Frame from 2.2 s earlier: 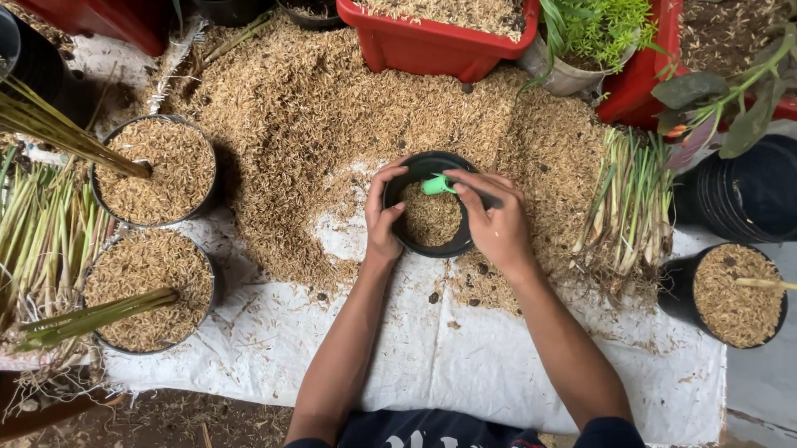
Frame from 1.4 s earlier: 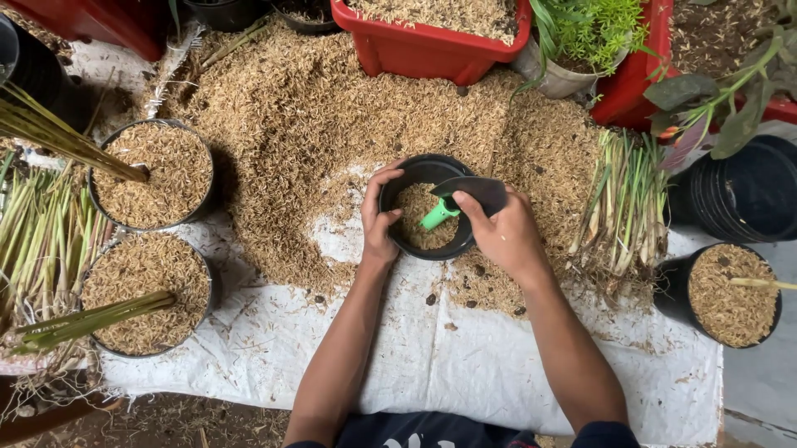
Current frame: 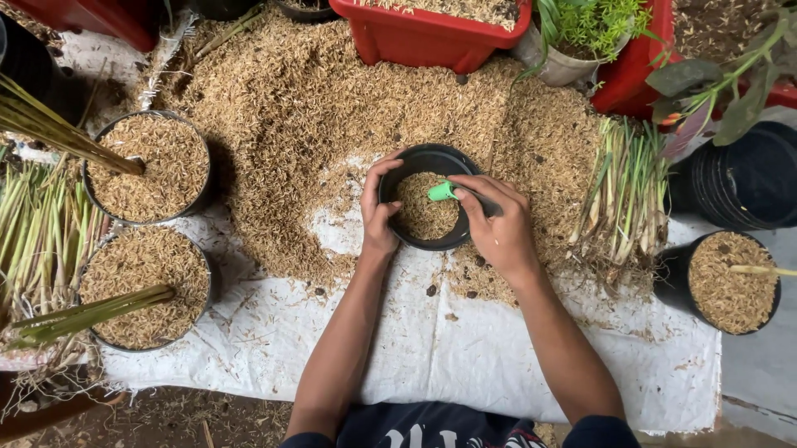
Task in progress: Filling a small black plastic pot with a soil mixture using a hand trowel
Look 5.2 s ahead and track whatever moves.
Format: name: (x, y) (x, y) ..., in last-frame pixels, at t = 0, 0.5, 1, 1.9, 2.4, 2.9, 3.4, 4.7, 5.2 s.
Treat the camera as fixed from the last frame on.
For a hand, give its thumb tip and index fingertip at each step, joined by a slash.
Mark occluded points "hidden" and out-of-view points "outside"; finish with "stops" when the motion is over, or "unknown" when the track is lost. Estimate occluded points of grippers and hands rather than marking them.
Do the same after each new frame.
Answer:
hand trowel with green handle and black blade: (458, 193) (461, 174) (490, 145) (548, 178) (555, 163) (559, 171) (512, 193) (444, 182) (435, 191)
left hand: (398, 207)/(402, 163) (400, 210)/(402, 165) (389, 211)/(388, 165) (388, 209)/(383, 167) (391, 208)/(386, 163) (393, 208)/(389, 165) (390, 203)/(388, 160) (384, 194)/(389, 160) (384, 195)/(389, 161)
right hand: (460, 191)/(450, 180) (450, 184)/(455, 174) (505, 176)/(506, 157) (554, 200)/(558, 180) (550, 187)/(551, 193) (569, 173)/(548, 183) (530, 205)/(511, 207) (422, 174)/(422, 184) (426, 188)/(418, 194)

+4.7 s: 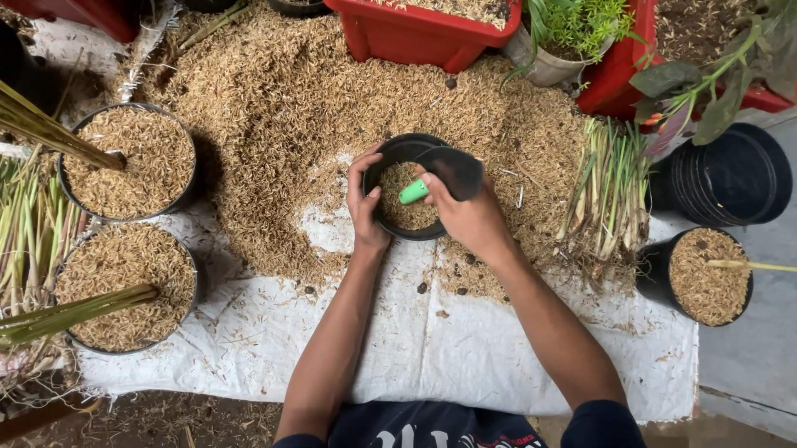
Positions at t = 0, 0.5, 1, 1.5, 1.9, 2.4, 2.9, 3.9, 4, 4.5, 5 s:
hand trowel with green handle and black blade: (438, 178) (429, 187) (436, 183) (443, 158) (432, 178) (457, 168) (462, 184) (428, 197) (435, 189) (432, 185) (445, 171)
left hand: (378, 190)/(382, 156) (377, 191)/(381, 157) (378, 192)/(382, 156) (381, 191)/(383, 157) (386, 203)/(383, 161) stops
right hand: (416, 170)/(415, 180) (420, 184)/(412, 190) (428, 188)/(434, 195) (449, 155)/(434, 157) (433, 181)/(419, 169) (464, 166)/(451, 156) (462, 180)/(465, 189) (429, 199)/(423, 208) (440, 190)/(432, 203) (432, 184)/(434, 204) (441, 168)/(453, 202)

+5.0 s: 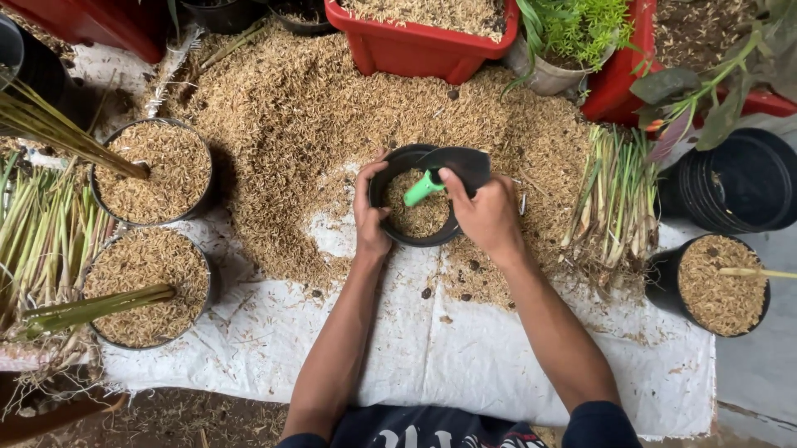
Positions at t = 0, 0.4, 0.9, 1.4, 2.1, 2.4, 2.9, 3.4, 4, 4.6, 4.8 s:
hand trowel with green handle and black blade: (443, 177) (427, 171) (426, 198) (457, 178) (421, 172) (419, 181) (441, 189) (433, 192) (460, 188) (444, 187) (429, 195)
right hand: (439, 174)/(451, 207) (425, 174)/(427, 193) (424, 194)/(427, 204) (458, 176)/(449, 174) (421, 170)/(411, 168) (418, 180)/(413, 179) (442, 189)/(443, 200) (429, 190)/(426, 195) (464, 187)/(455, 181) (444, 183)/(447, 187) (424, 194)/(435, 207)

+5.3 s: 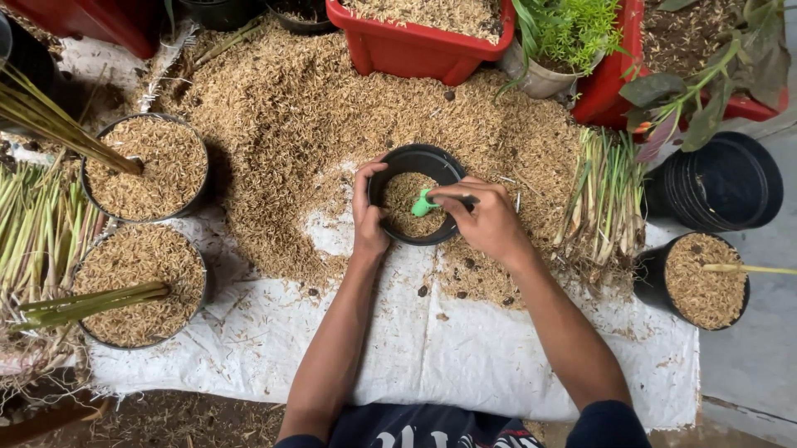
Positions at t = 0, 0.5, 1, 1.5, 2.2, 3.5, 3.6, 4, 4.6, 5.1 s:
hand trowel with green handle and black blade: (438, 198) (456, 183) (464, 181) (487, 175) (540, 172) (499, 177) stops
green lemongrass seedling stalk: hidden hidden hidden hidden hidden hidden hidden hidden (578, 191) (611, 173)
right hand: (438, 197)/(429, 195) (455, 184)/(446, 177) (460, 186)/(459, 185) (491, 181)/(487, 184) (542, 155)/(542, 144) (582, 172)/(585, 165) (600, 180)/(598, 181) (564, 215)/(569, 223) (563, 211)/(576, 210) (583, 189)/(578, 184)

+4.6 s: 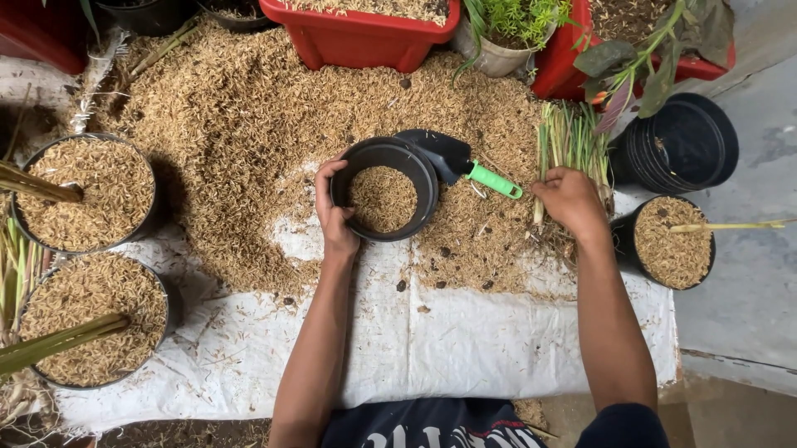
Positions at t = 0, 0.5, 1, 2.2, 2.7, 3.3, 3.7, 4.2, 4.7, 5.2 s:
hand trowel with green handle and black blade: (458, 162) (458, 162) (458, 162) (458, 162) (458, 162) (458, 162) (461, 164) (495, 151) (511, 137) (498, 145)
green lemongrass seedling stalk: (543, 168) (570, 148) (403, 168) (401, 165) (389, 178) (374, 177) stops
left hand: (354, 211)/(344, 167) (352, 211)/(346, 166) (330, 190)/(320, 153) (386, 198)/(377, 170) (387, 194)/(381, 179) (382, 192)/(378, 190) stops
right hand: (530, 190)/(543, 188) (545, 167)/(540, 163) (394, 186)/(391, 186) (402, 182)/(395, 176) (394, 196)/(390, 193) (453, 168)/(455, 151) (487, 187)/(491, 174) (517, 180)/(531, 161) (522, 165)/(521, 171) (496, 170)/(493, 195)

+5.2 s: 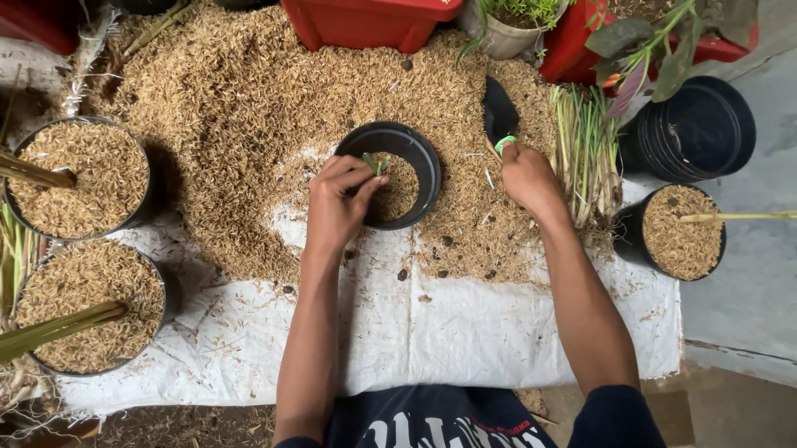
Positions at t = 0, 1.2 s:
right hand: (500, 155)/(497, 182) (512, 142)/(495, 165)

